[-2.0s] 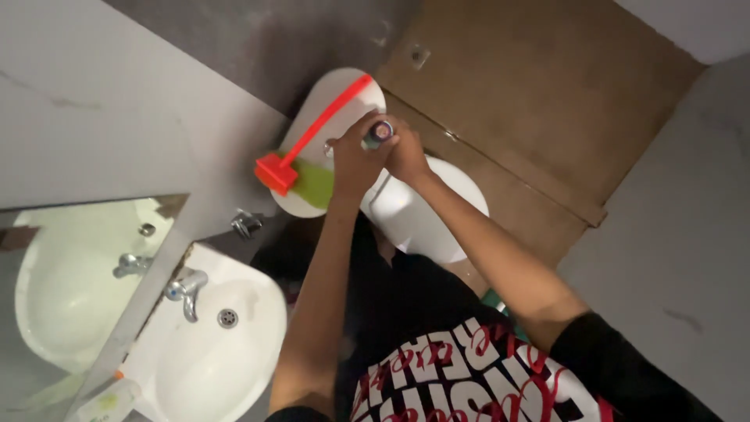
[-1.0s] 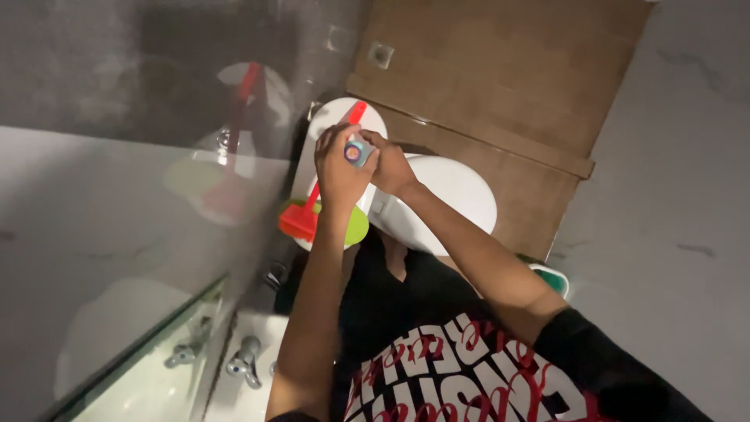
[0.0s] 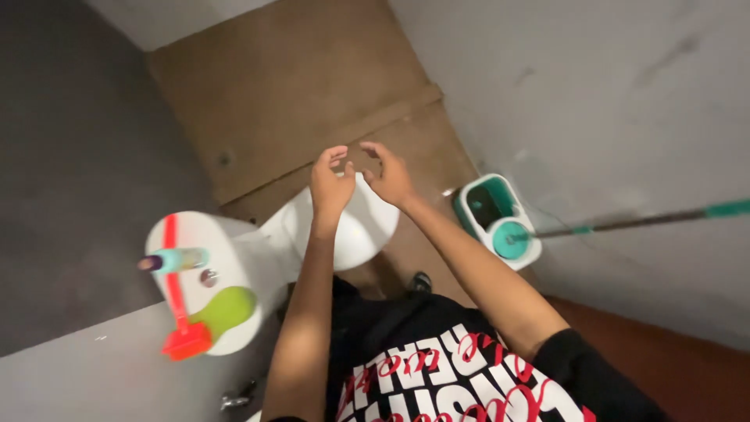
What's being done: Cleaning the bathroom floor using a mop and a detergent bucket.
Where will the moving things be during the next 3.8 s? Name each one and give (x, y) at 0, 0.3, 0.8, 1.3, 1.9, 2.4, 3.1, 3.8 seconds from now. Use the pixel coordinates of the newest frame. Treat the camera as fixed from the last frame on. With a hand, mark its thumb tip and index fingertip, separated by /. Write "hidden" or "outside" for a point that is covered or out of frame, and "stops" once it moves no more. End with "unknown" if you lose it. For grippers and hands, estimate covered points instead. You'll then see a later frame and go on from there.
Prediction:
left hand: (350, 163)/(344, 148) (438, 178)/(435, 165) (543, 201)/(549, 193) (566, 244)/(574, 241) (570, 242)/(579, 237) (575, 251)/(577, 240) (544, 266)/(545, 257) (542, 292)/(541, 282)
right hand: (365, 173)/(364, 144) (457, 186)/(461, 160) (568, 219)/(580, 204) (593, 268)/(611, 261) (607, 265)/(625, 258) (617, 258)/(630, 245) (605, 241)/(630, 226) (625, 232)/(623, 227)

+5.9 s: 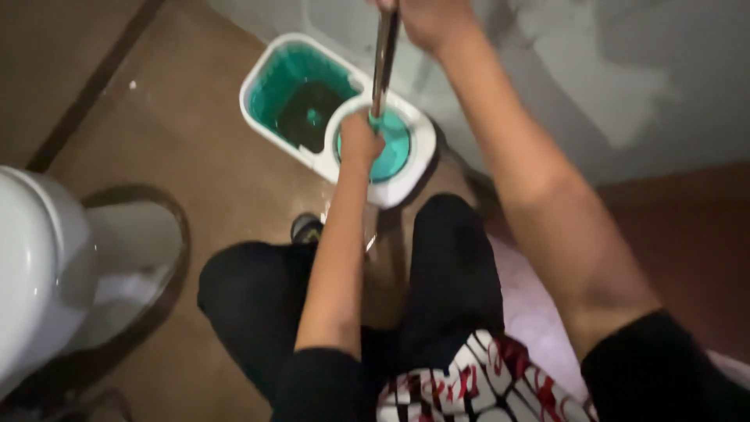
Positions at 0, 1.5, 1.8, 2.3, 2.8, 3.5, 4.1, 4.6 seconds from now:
teal spin mop with metal handle: (382, 70) (387, 102) (391, 91) (392, 101) (404, 97) (402, 101) (406, 88) (392, 96)
left hand: (375, 129)/(376, 109) (389, 156)/(384, 141) (388, 157)/(385, 145) (388, 156)/(386, 146) (392, 157)/(390, 142) (389, 157)/(388, 146) (395, 154)/(394, 141) (403, 108)/(390, 132)

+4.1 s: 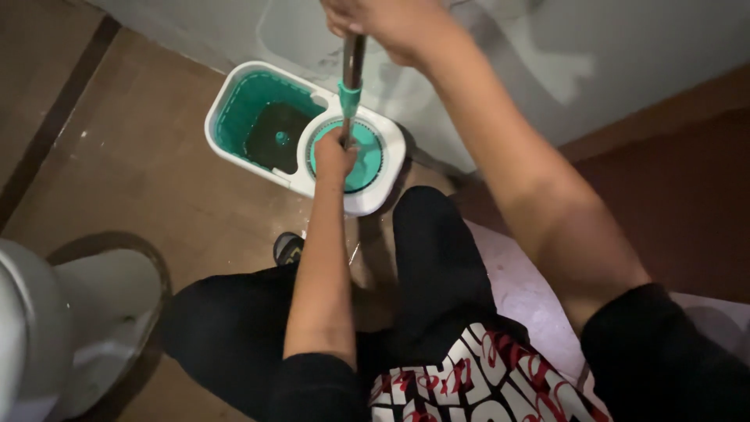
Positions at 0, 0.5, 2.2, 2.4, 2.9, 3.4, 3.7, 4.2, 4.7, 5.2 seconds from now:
teal spin mop with metal handle: (352, 77) (340, 85) (322, 69) (319, 70) (303, 28) outside outside hidden hidden hidden
left hand: (354, 146)/(351, 134) (353, 100)/(346, 125) (345, 94)/(327, 84) (345, 104)/(327, 94) (331, 63)/(324, 56) outside outside outside unknown
right hand: (330, 17)/(356, 25) (320, 21)/(344, 36) (306, 9)/(318, 18) outside/(296, 5) outside outside outside unknown

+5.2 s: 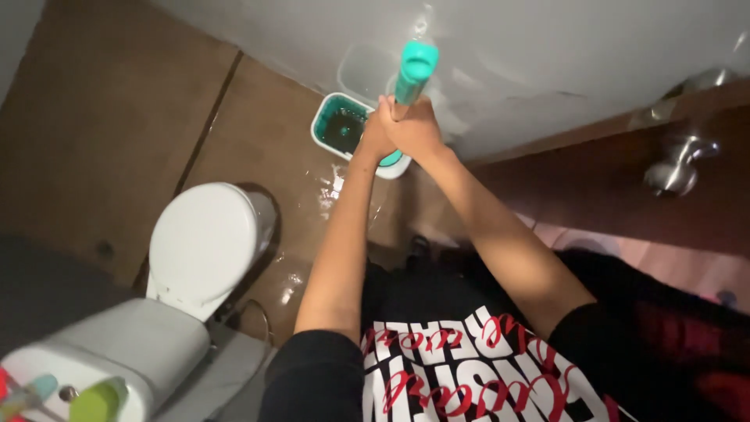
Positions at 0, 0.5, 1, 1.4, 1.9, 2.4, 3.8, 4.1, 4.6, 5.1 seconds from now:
teal spin mop with metal handle: (397, 117) (394, 129) (398, 119) (398, 124) (399, 115) (397, 121) (413, 112) (411, 110) (408, 110) (399, 114)
left hand: (412, 119)/(402, 107) (409, 133)/(412, 123) (411, 121)/(412, 110) (416, 125)/(414, 114) (415, 121)/(415, 107) (411, 127)/(409, 113) (440, 98)/(417, 112) (437, 105)/(418, 116) (431, 96)/(418, 103) (425, 90)/(401, 109)
right hand: (381, 107)/(391, 116) (381, 112)/(390, 121) (379, 106)/(388, 112) (382, 108)/(389, 112) (383, 103)/(389, 108) (381, 108)/(391, 116) (394, 126)/(398, 109) (391, 128)/(393, 113) (388, 128)/(390, 115) (381, 136)/(380, 125)

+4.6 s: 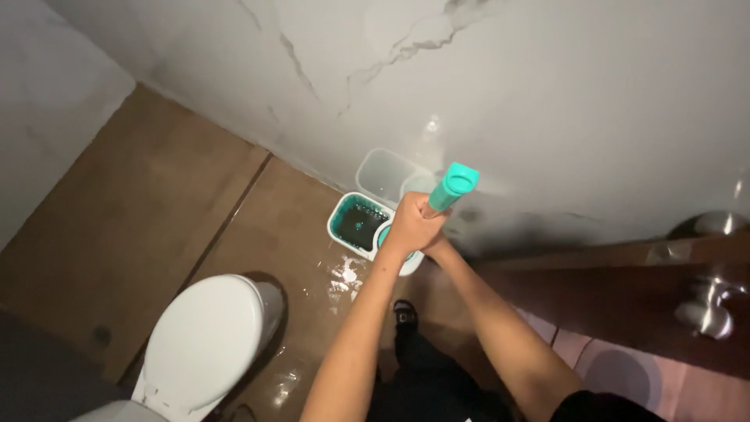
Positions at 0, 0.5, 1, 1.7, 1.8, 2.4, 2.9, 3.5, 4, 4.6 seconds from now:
teal spin mop with metal handle: (424, 216) (415, 219) (348, 192) (223, 189) (213, 188) (258, 206) (239, 214) (163, 204) (107, 188) (45, 193)
left hand: (448, 210)/(435, 215) (443, 205)/(419, 221) (363, 178)/(350, 201) (183, 172)/(174, 198) (181, 163)/(172, 195) (239, 178)/(241, 173) (210, 182)/(211, 200) (104, 172)/(108, 181) outside/(8, 152) outside
right hand: (403, 228)/(405, 216) (396, 234)/(395, 223) (349, 219)/(349, 203) (237, 212)/(236, 194) (235, 214)/(230, 195) (288, 226)/(286, 222) (266, 241)/(257, 235) (202, 226)/(201, 221) (179, 203)/(180, 201) (106, 211)/(98, 212)

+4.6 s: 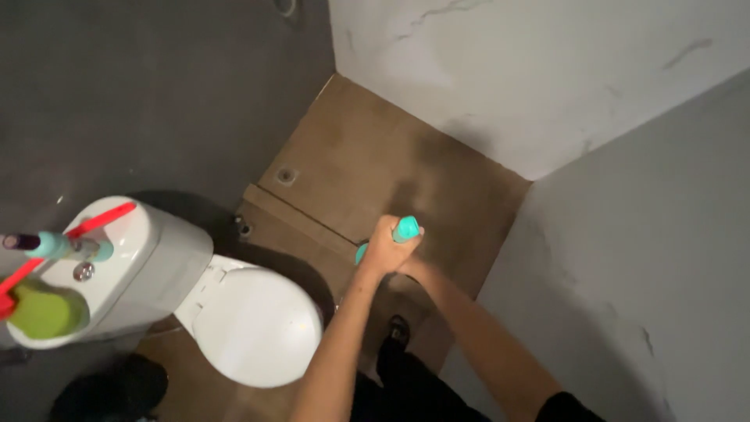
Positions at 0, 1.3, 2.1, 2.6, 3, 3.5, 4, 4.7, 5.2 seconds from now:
teal spin mop with metal handle: (388, 241) (353, 197) (379, 161) (375, 162) (379, 151) (379, 153) (357, 159) (336, 142) (311, 121)
left hand: (422, 230)/(405, 240) (353, 159)/(353, 166) (398, 127)/(389, 128) (397, 136)/(392, 140) (401, 124)/(396, 127) (399, 120)/(391, 127) (369, 120)/(357, 126) (349, 108)/(336, 117) (330, 82)/(323, 87)
right hand: (378, 256)/(378, 248) (344, 211)/(339, 202) (376, 172)/(374, 170) (370, 177)/(366, 175) (380, 167)/(374, 166) (377, 171)/(369, 169) (367, 154)/(368, 151) (330, 129)/(341, 128) (309, 139)/(304, 138)

